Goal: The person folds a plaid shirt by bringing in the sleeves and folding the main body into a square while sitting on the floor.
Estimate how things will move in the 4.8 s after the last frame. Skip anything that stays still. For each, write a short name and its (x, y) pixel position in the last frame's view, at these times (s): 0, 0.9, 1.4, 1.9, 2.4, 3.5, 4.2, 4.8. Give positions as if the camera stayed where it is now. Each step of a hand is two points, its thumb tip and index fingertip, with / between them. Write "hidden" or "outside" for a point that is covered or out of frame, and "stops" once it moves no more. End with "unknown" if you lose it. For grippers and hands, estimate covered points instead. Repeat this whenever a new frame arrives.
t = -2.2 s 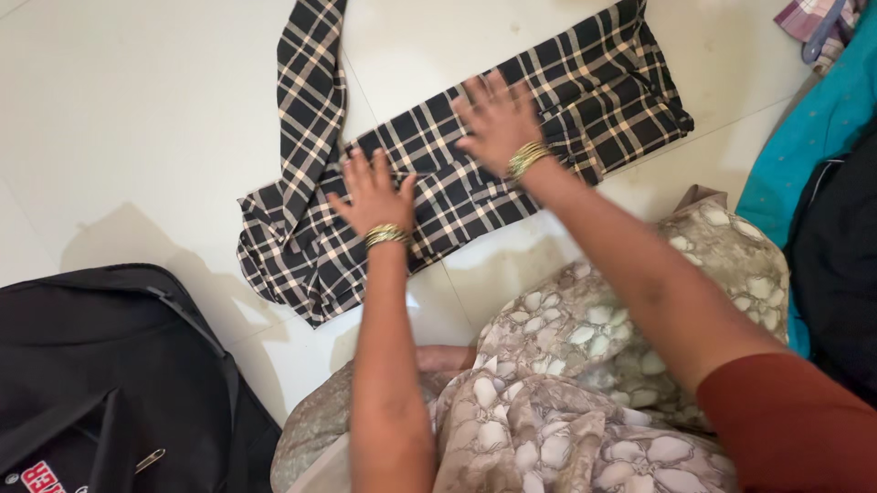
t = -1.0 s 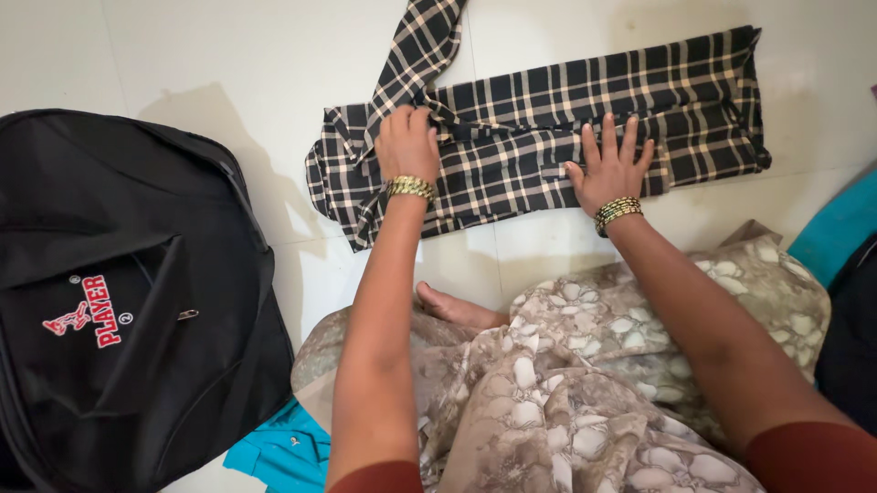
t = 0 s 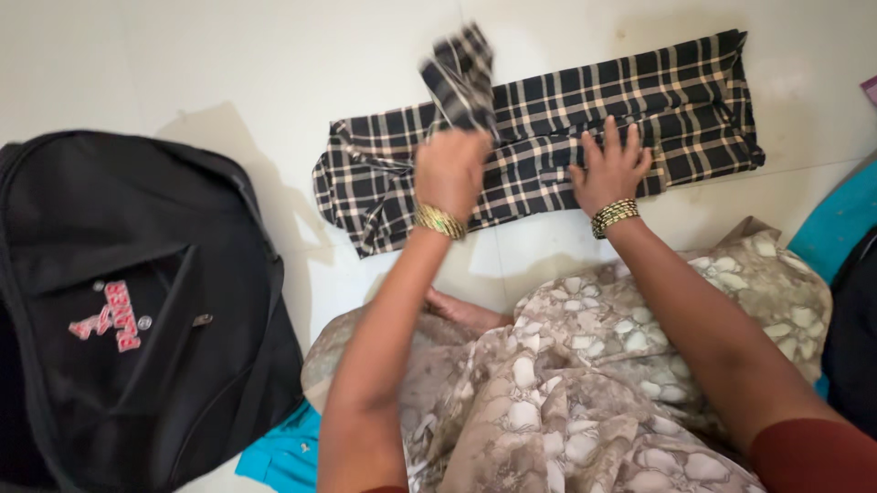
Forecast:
black and cream plaid shirt: (534, 144) (526, 152) (519, 151) (505, 179) (518, 155) (531, 122) (536, 120) (528, 116)
left hand: (482, 142)/(486, 145) (464, 173)/(418, 141) (538, 226)/(536, 208) (404, 223)/(386, 185) (428, 224)/(420, 197) (394, 92)/(387, 102) (377, 95)/(370, 100) (367, 90)/(355, 73)
right hand: (571, 165)/(584, 134) (477, 204)/(457, 180) (553, 216)/(559, 196) (752, 118)/(755, 73) (800, 48)/(790, 32) (736, 49)/(751, 11) (690, 70)/(693, 47) (778, 40)/(788, 11)

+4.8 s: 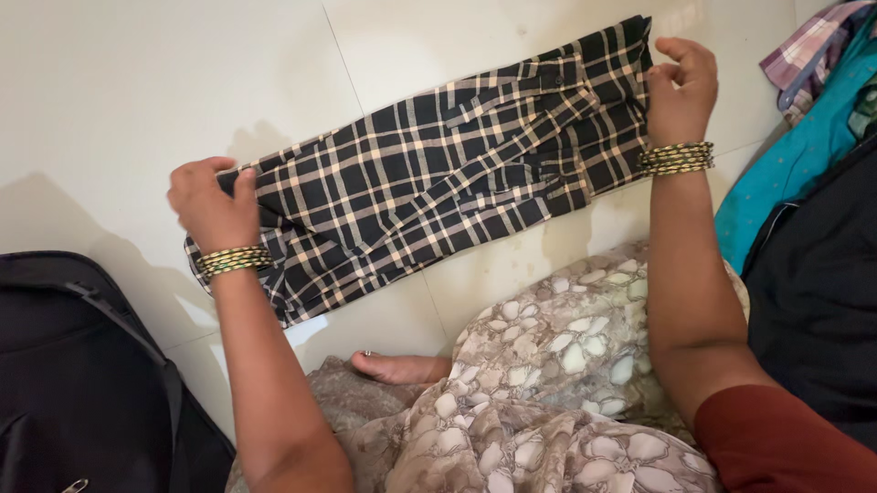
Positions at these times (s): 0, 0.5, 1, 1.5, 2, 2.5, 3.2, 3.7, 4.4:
black and cream plaid shirt: (432, 175) (436, 177) (439, 182) (438, 182) (444, 179) (458, 173) (460, 177) stops
left hand: (243, 180)/(222, 165) (320, 210)/(302, 192) (384, 242)/(368, 213) (380, 223)/(388, 218) (417, 229)/(398, 221) (279, 201)/(220, 183) (246, 210)/(240, 218) (261, 199)/(263, 213) (312, 169)/(299, 179)
right hand: (656, 76)/(660, 49) (594, 132)/(599, 133) (561, 175)/(581, 159) (581, 153)/(592, 146) (607, 131)/(605, 111) (520, 149)/(540, 94) stops

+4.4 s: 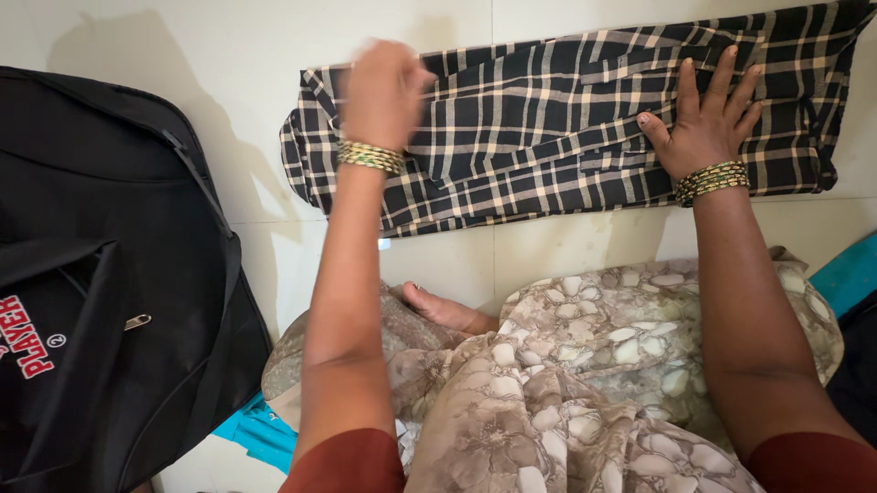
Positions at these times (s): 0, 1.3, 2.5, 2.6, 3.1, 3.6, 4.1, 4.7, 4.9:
black and cream plaid shirt: (565, 126) (576, 106) (577, 112) (593, 104) (598, 98) (567, 120) (582, 109) (597, 103) (600, 93)
left hand: (425, 73)/(409, 81) (455, 63)/(402, 12) (443, 85)/(399, 38) (421, 77)/(375, 39) (408, 66)/(367, 33) (482, 155)/(446, 109) (369, 126)/(307, 122) (464, 70)/(424, 21) (412, 62)/(366, 23)
right hand: (639, 117)/(686, 61) (667, 35)/outside (613, 78)/(652, 19) (634, 72)/(678, 17) (682, 55)/(715, 11) (510, 156)/(525, 108) (668, 100)/(732, 63) (511, 76)/(530, 15) (577, 38)/outside

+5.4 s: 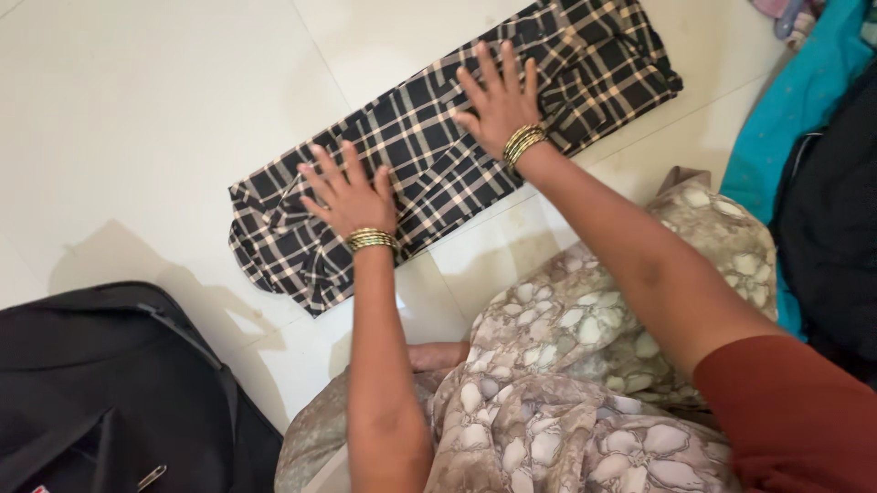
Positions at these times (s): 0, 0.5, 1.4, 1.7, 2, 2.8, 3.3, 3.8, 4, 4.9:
black and cream plaid shirt: (455, 148) (459, 138) (456, 148) (447, 156) (445, 154) (406, 175) (404, 183) (395, 194) (419, 199) (426, 194)
left hand: (378, 163)/(337, 143) (388, 194)/(347, 173) (384, 210)/(346, 190) (383, 210)/(345, 190) (380, 210)/(342, 190) (387, 207)/(352, 187) (390, 206)/(354, 187) (435, 226)/(415, 216) (461, 238)/(440, 224) (481, 211)/(464, 206)
right hand: (459, 110)/(469, 62) (571, 49)/(590, 7) (611, 29)/(646, 24) (591, 41)/(610, 36) (580, 51)/(595, 44) (458, 130)/(465, 116) (464, 198)/(458, 165) (530, 177)/(526, 138) (563, 177)/(553, 151) (509, 176)/(498, 169)

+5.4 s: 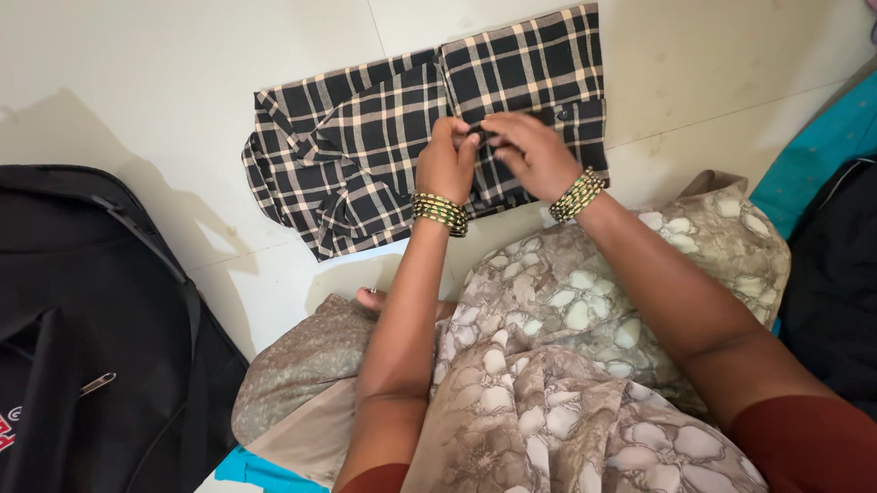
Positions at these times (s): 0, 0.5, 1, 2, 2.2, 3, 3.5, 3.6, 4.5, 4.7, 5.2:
black and cream plaid shirt: (432, 134) (431, 134) (432, 136) (435, 151) (433, 143) (439, 135) (431, 146) (435, 143) (436, 146) (444, 140) (468, 135)
left hand: (474, 133)/(463, 129) (490, 184)/(466, 118) (520, 182)/(525, 169) (518, 175)/(518, 177) (499, 186)/(505, 183) (523, 152)/(503, 96) (523, 148)/(490, 101) (517, 168)/(488, 120) (486, 204)/(464, 162) (478, 207)/(453, 165) (520, 197)/(499, 161)
right hand: (501, 146)/(490, 123) (512, 139)/(498, 115) (548, 148)/(552, 130) (593, 153)/(587, 145) (611, 152)/(608, 136) (495, 111)/(519, 51) (576, 79)/(619, 34) (515, 123)/(542, 69) (543, 173)/(577, 122) (561, 160)/(601, 114) (603, 110)/(651, 71)

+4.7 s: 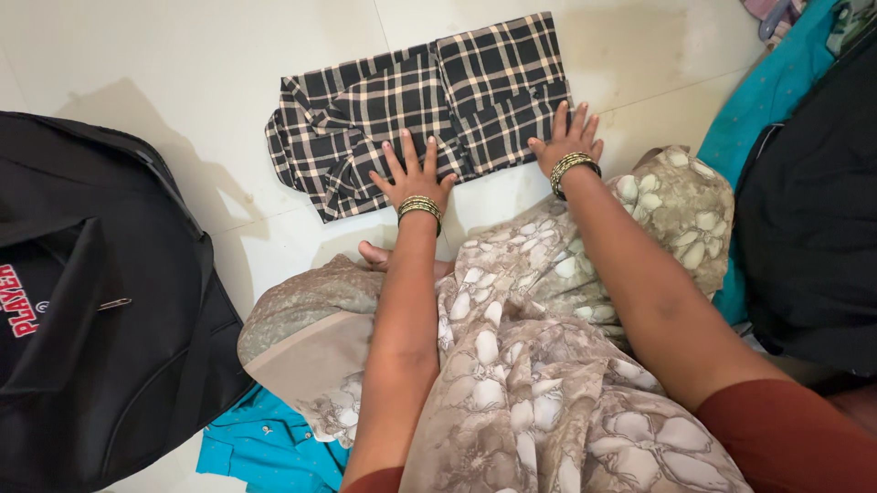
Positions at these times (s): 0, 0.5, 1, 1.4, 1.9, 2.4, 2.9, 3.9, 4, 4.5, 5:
black and cream plaid shirt: (425, 118) (446, 114) (456, 107) (459, 99) (449, 111) (445, 110) (442, 101) (446, 101) (445, 102) (443, 110) (443, 111)
left hand: (454, 175)/(433, 139) (492, 167)/(474, 136) (502, 175)/(500, 132) (505, 175)/(503, 132) (463, 150)/(450, 121) (439, 156)/(410, 116) (443, 152)/(411, 111) stops
right hand: (530, 141)/(564, 101) (565, 96)/(604, 63) (540, 60)/(576, 28) (471, 68)/(494, 26) (517, 87)/(522, 53) (490, 136)/(509, 96) (467, 120)/(456, 99) (491, 82)/(490, 57) (482, 80)/(489, 58) (531, 34)/(532, 26) (473, 82)/(473, 68)

